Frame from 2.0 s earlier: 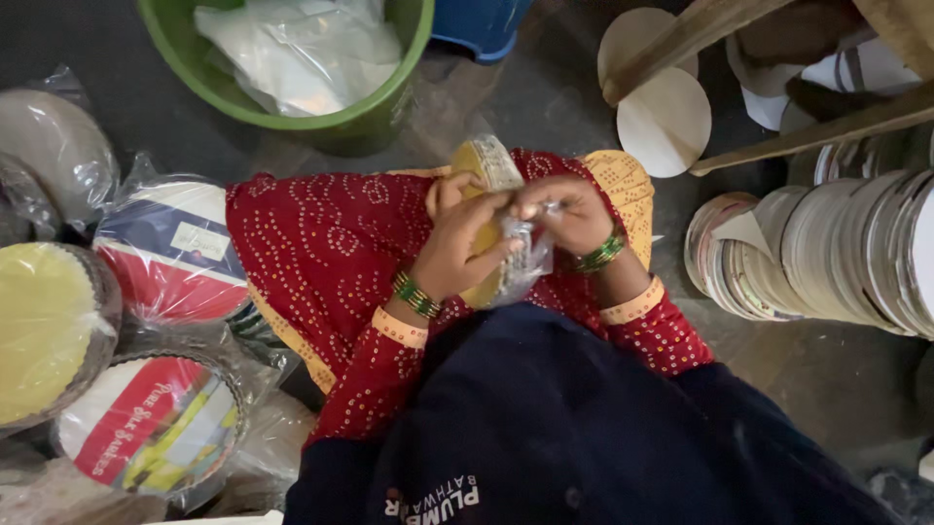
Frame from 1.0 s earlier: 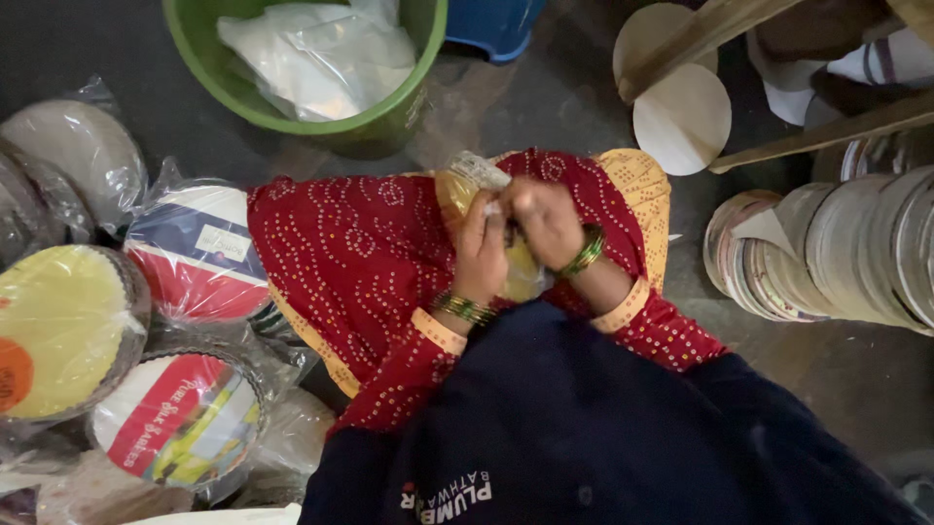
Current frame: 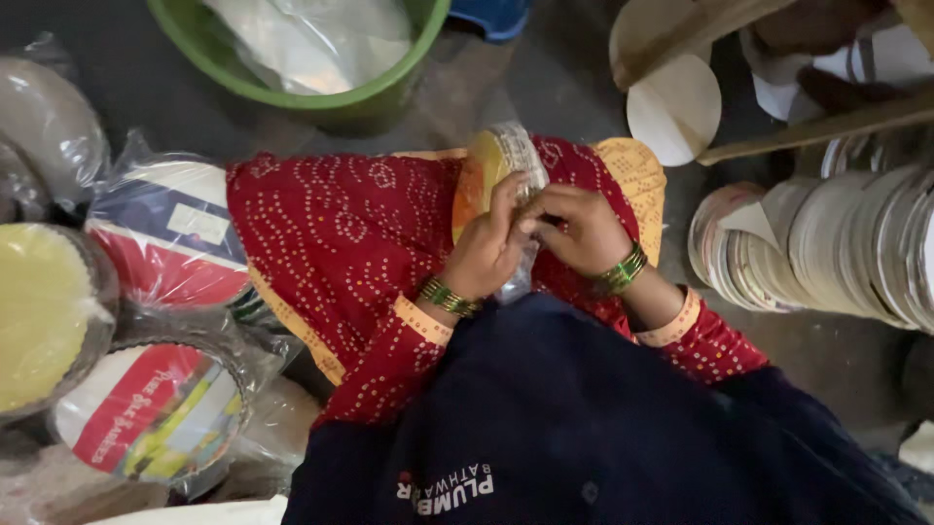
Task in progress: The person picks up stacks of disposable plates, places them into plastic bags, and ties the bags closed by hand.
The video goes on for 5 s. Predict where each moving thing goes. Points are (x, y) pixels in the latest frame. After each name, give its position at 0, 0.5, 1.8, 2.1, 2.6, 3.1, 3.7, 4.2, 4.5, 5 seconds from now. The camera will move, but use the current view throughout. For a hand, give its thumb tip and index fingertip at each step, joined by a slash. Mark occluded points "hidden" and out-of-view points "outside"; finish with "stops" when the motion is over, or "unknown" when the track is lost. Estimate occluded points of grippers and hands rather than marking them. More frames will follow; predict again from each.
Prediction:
bagged stack of yellow and orange plates: (496, 197) (489, 198) (515, 191) (510, 200) (502, 203) (497, 203) (501, 215) (490, 211) (486, 206) (467, 238)
left hand: (530, 218)/(523, 171) (525, 219)/(540, 194) (509, 265)/(509, 258) (520, 247)/(509, 245) (518, 240)/(502, 244) (500, 262)/(499, 257) (525, 263)/(542, 247) (510, 254)/(494, 250) (509, 257)/(498, 253) (492, 249)/(489, 238)
right hand: (528, 226)/(521, 218) (522, 236)/(525, 222) (531, 236)/(522, 228) (531, 225)/(529, 232) (529, 224)/(532, 219) (540, 256)/(540, 255) (529, 264)/(544, 232) (531, 250)/(531, 245) (521, 265)/(529, 255) (495, 261)/(486, 244)

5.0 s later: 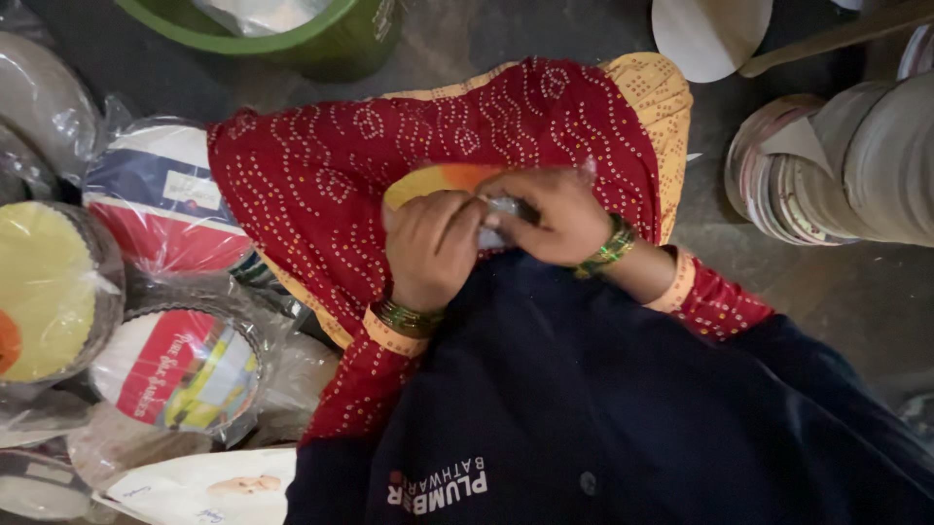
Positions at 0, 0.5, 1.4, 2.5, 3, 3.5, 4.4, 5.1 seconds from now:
bagged stack of yellow and orange plates: (460, 197) (455, 194) (508, 142) outside outside outside (9, 308) (9, 308)
stack of white paper plates: hidden hidden hidden hidden outside outside (644, 155) (633, 161)
left hand: (485, 209)/(478, 198) (482, 195)/(475, 193) (506, 176)/(496, 171) (104, 191)/(42, 146) unknown
right hand: (496, 217)/(486, 199) (508, 197)/(483, 177) (556, 158)/(555, 163) unknown

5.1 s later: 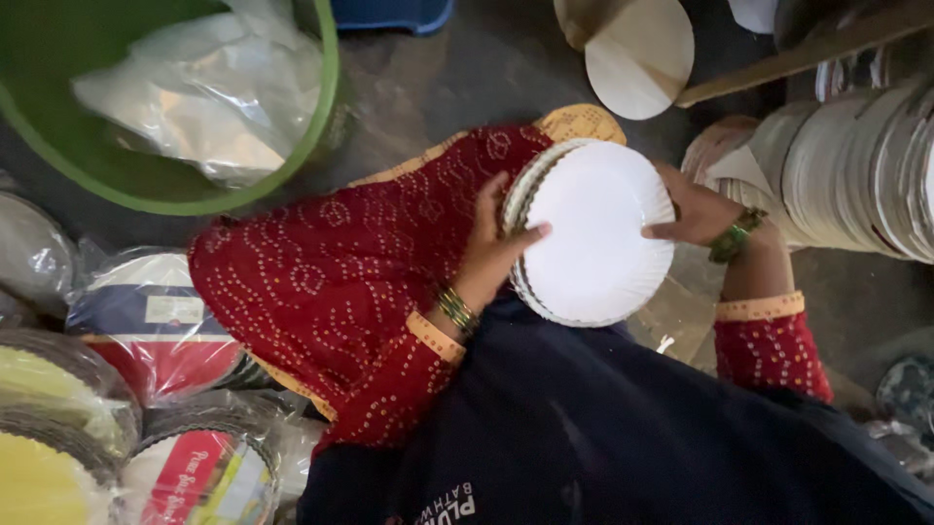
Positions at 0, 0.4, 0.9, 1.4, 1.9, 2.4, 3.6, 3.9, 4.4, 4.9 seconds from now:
stack of white paper plates: (590, 233) (592, 243) (618, 259) (583, 252) (568, 251) (576, 258) (564, 254) (564, 244) (596, 269) (596, 308)
clear plastic bag: hidden hidden hidden hidden hidden hidden (229, 16) (314, 57) (502, 198) (469, 195)
left hand: (552, 240)/(512, 175) (546, 236)/(526, 205) (550, 280)/(552, 243) (515, 221)/(508, 224) (493, 239)/(470, 204) (509, 261)/(494, 224) (179, 23)/(151, 5) (388, 172)/(386, 157) (496, 207)/(494, 175) (361, 216)/(365, 218)
right hand: (640, 234)/(638, 163) (611, 197)/(635, 163) (652, 235)/(664, 203) (625, 214)/(641, 204) (577, 212)/(601, 177) (568, 219)/(586, 183) (580, 220)/(594, 136) (581, 210)/(597, 155) (592, 203)/(593, 152) (597, 190)/(573, 137)

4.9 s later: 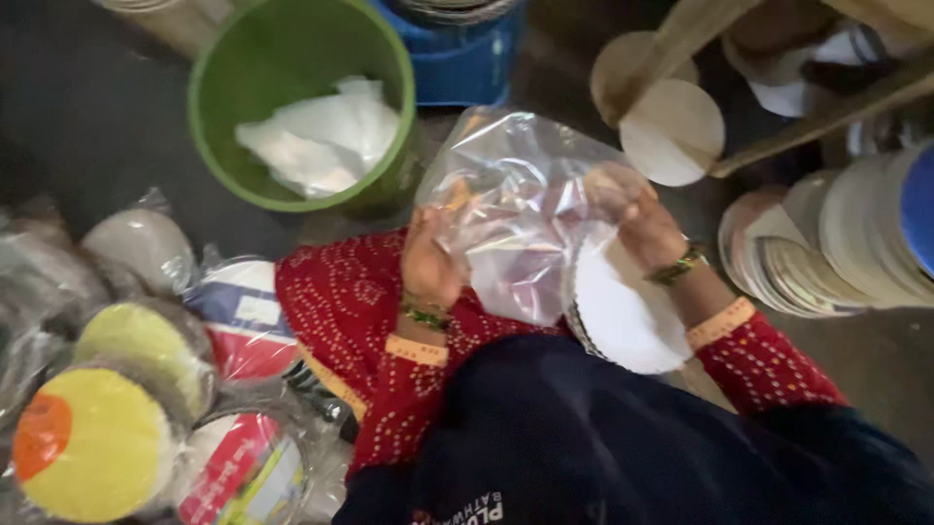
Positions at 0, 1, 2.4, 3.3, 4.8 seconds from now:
stack of white paper plates: (628, 299) (628, 299) (628, 299) (628, 299) (657, 289)
clear plastic bag: (522, 209) (556, 215) (578, 203) (511, 232) (519, 179)
left hand: (437, 216)/(440, 216) (412, 212)/(423, 209) (503, 318)/(483, 257) (522, 246)/(516, 223) (517, 159)/(515, 154)
right hand: (633, 209)/(612, 171) (676, 186)/(653, 179) (658, 195)/(677, 162) (575, 241)/(583, 236) (668, 254)/(663, 210)

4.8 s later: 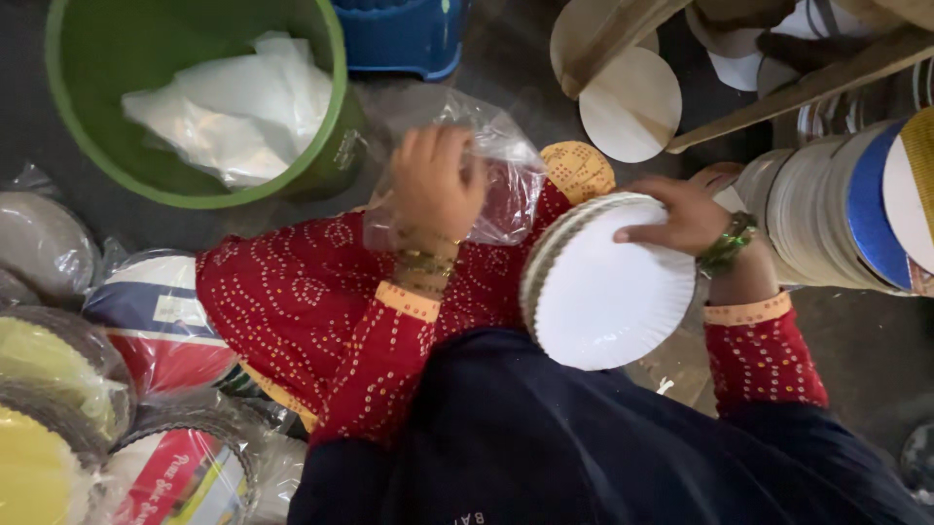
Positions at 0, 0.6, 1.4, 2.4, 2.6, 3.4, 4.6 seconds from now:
stack of white paper plates: (609, 281) (596, 273) (570, 250) (547, 256) (542, 255) (554, 277) (500, 200)
clear plastic bag: (467, 163) (494, 147) (475, 166) (498, 130) (508, 132) (536, 165) (517, 123)
left hand: (464, 140)/(462, 134) (455, 160)/(452, 152) (531, 195)/(520, 187) (469, 186)/(467, 173) (485, 213)/(486, 212) (487, 286)/(482, 285) (444, 206)/(441, 201)
right hand: (619, 240)/(614, 193) (597, 234)/(591, 167) (588, 202)/(590, 152) (604, 217)/(608, 176) (602, 216)/(611, 178) (684, 254)/(640, 235) (612, 237)/(610, 238)

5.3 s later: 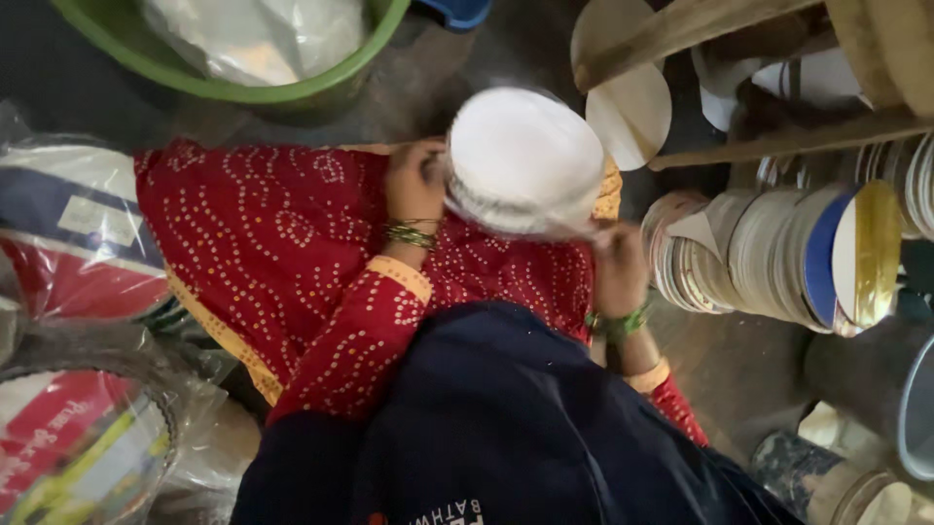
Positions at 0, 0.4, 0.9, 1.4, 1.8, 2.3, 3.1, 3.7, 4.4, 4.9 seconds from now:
stack of white paper plates: (524, 160) (506, 171) (477, 204) (466, 198) (464, 204) (501, 189) (518, 204) (486, 190) (486, 201) (504, 216)
clear plastic bag: (522, 175) (517, 188) (484, 221) (480, 225) (470, 222) (510, 207) (527, 206) (488, 198) (487, 209) (503, 218)
left hand: (441, 157)/(444, 146) (468, 231)/(465, 224) (400, 270)/(407, 247) (407, 294)/(414, 283) (418, 304)/(420, 288) (503, 232)/(503, 227) (437, 260)/(440, 248) (501, 217)/(492, 221) (490, 234)/(504, 221) (472, 248)/(491, 210)
right hand: (598, 240)/(601, 231) (624, 151)/(627, 149) (559, 220)/(553, 203) (582, 228)/(578, 215) (565, 263)/(555, 244) (595, 223)/(627, 193) (623, 173)/(616, 179) (519, 210)/(516, 220) (512, 198)/(509, 210) (481, 243)/(490, 230)

